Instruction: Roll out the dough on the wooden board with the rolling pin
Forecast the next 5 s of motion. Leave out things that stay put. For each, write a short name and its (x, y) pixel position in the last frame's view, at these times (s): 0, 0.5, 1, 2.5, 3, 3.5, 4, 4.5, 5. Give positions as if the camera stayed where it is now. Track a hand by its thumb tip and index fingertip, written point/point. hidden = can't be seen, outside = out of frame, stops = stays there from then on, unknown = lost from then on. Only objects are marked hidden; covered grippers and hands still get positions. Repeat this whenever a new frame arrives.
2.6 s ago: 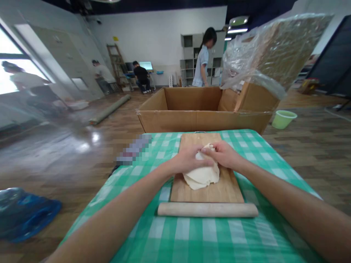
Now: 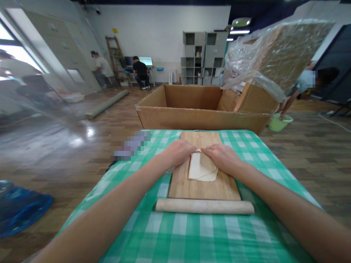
pale sheet of dough: (202, 166) (202, 166) (205, 175) (202, 162) (203, 158) (202, 159) (199, 161) (204, 164) (209, 160)
right hand: (208, 154)/(202, 154) (207, 155)/(202, 154) (200, 154)/(205, 160) (204, 146)/(203, 148) (205, 145)/(204, 146) (205, 149)/(201, 147) (206, 154)/(198, 149) (205, 157)/(202, 156) (216, 147)/(205, 147)

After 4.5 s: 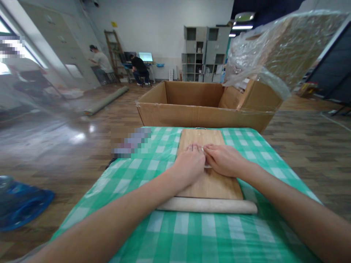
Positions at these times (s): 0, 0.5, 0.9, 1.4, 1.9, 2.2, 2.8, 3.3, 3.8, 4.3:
pale sheet of dough: (206, 162) (211, 158) (208, 159) (207, 167) (210, 172) (215, 165) (211, 161) (210, 167) stops
wooden rolling pin: (207, 205) (207, 205) (207, 205) (207, 205) (207, 205) (207, 205) (205, 209) (208, 181) (208, 148) (207, 152)
left hand: (200, 158)/(202, 150) (204, 157)/(202, 155) (204, 156)/(205, 154) (209, 158)/(212, 150) (213, 168)/(211, 166) (220, 178)/(210, 160) (213, 172)/(215, 153) (208, 138)/(207, 139) (201, 144)/(198, 149) (198, 155)/(197, 153)
right hand: (207, 155)/(203, 154) (218, 145)/(207, 145) (216, 155)/(210, 149) (211, 154)/(208, 156) (222, 174)/(209, 164) (230, 162)/(221, 162) (228, 224)/(226, 208) (229, 193)/(226, 187) (220, 151)/(217, 150) (224, 155)/(216, 150)

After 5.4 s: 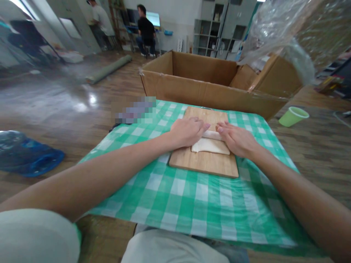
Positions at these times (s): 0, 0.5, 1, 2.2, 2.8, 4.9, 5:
pale sheet of dough: (210, 145) (210, 145) (210, 145) (213, 143) (212, 137) stops
wooden rolling pin: (210, 134) (208, 128) (208, 128) (215, 116) (208, 130) (205, 138) (205, 141)
left hand: (208, 127)/(204, 129) (207, 117)/(203, 116) (207, 121)/(201, 121) (209, 142)/(207, 148) unknown
right hand: (218, 130)/(214, 130) (212, 118)/(209, 117) (212, 121)/(212, 119) (229, 112)/(230, 130) (217, 124)/(223, 137) unknown

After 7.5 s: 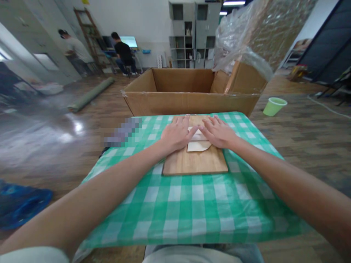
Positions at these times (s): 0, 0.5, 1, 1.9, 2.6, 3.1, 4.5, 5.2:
wooden rolling pin: (198, 137) (198, 128) (197, 132) (196, 126) (195, 129) (198, 131) (200, 133) (197, 126)
left hand: (198, 127)/(190, 116) (195, 119)/(195, 115) (197, 137)/(193, 126) (187, 118)/(183, 124) (185, 123)/(184, 126) (187, 128)/(187, 130) (195, 129)/(190, 121) (193, 121)/(194, 117)
right hand: (202, 128)/(202, 122) (201, 108)/(200, 113) (203, 131)/(206, 129) (208, 119)/(209, 124) (208, 125)/(211, 129) (206, 126)/(208, 125) (204, 129)/(207, 121) (198, 119)/(200, 116)

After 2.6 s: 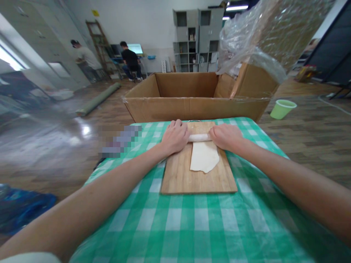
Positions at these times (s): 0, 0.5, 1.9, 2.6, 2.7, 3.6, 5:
wooden rolling pin: (199, 137) (202, 139) (204, 142) (201, 133) (201, 134) (204, 139) (205, 159)
left hand: (188, 131)/(187, 134) (190, 137)/(190, 138) (198, 138)/(193, 129) (196, 128)/(197, 123) (196, 128)/(197, 124) (199, 135)/(194, 132) (200, 180)/(198, 158)
right hand: (213, 133)/(216, 137) (211, 134)/(212, 132) (209, 139)/(212, 129) (202, 126)/(204, 122) (202, 127)/(204, 124) (206, 142)/(207, 129) (212, 200)/(209, 161)

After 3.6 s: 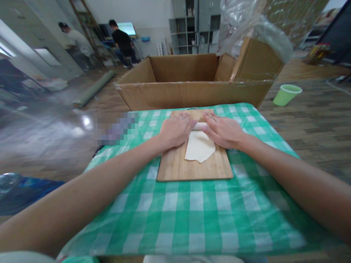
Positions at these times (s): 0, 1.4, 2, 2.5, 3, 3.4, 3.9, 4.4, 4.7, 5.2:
wooden rolling pin: (200, 126) (199, 145) (195, 129) (196, 129) (198, 144) (199, 150) (200, 140) (200, 149) (201, 154) (201, 160)
left hand: (195, 122)/(191, 119) (195, 165)/(193, 144) (194, 129)/(189, 122) (196, 130)/(191, 122) (198, 163)/(192, 138) (191, 149)/(190, 149) (190, 132)/(187, 137) (192, 144)/(188, 143) (195, 158)/(188, 151) (198, 174)/(192, 151)
right hand: (201, 129)/(203, 116) (205, 183)/(204, 147) (197, 124)/(197, 121) (195, 130)/(199, 121) (199, 176)/(203, 141) (211, 146)/(215, 156) (209, 131)/(215, 141) (209, 145)/(214, 147) (212, 159)/(214, 155) (211, 170)/(211, 155)

